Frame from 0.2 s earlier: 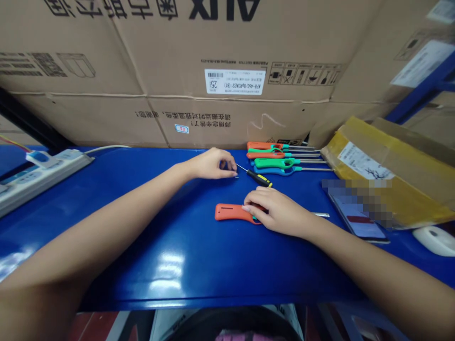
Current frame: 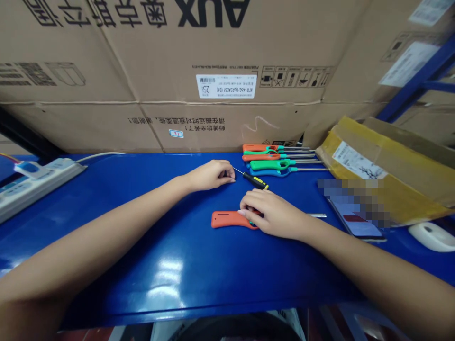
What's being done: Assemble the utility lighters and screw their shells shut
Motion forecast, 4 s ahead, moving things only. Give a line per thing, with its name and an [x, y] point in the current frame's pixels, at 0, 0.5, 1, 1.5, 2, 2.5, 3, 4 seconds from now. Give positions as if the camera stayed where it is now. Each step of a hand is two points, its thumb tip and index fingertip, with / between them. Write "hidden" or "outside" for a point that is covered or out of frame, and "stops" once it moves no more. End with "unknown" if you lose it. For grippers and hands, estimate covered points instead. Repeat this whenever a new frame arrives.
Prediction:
black and yellow screwdriver: [252, 179] [251, 178] [253, 179] [265, 166] [268, 187] [265, 192] [257, 191] [288, 167]
tiny silver screw: hidden hidden hidden hidden [207, 183] [207, 185] [205, 185] [230, 198]
left hand: [235, 183]/[234, 182] [221, 192]/[215, 191] [212, 194]/[218, 191] unknown
right hand: [242, 212]/[246, 218] [257, 185]/[255, 179] [258, 181]/[257, 183] [272, 163]/[269, 176] [271, 176]/[265, 177] [265, 188]/[259, 184] [257, 192]/[250, 184] [292, 132]/[281, 158]

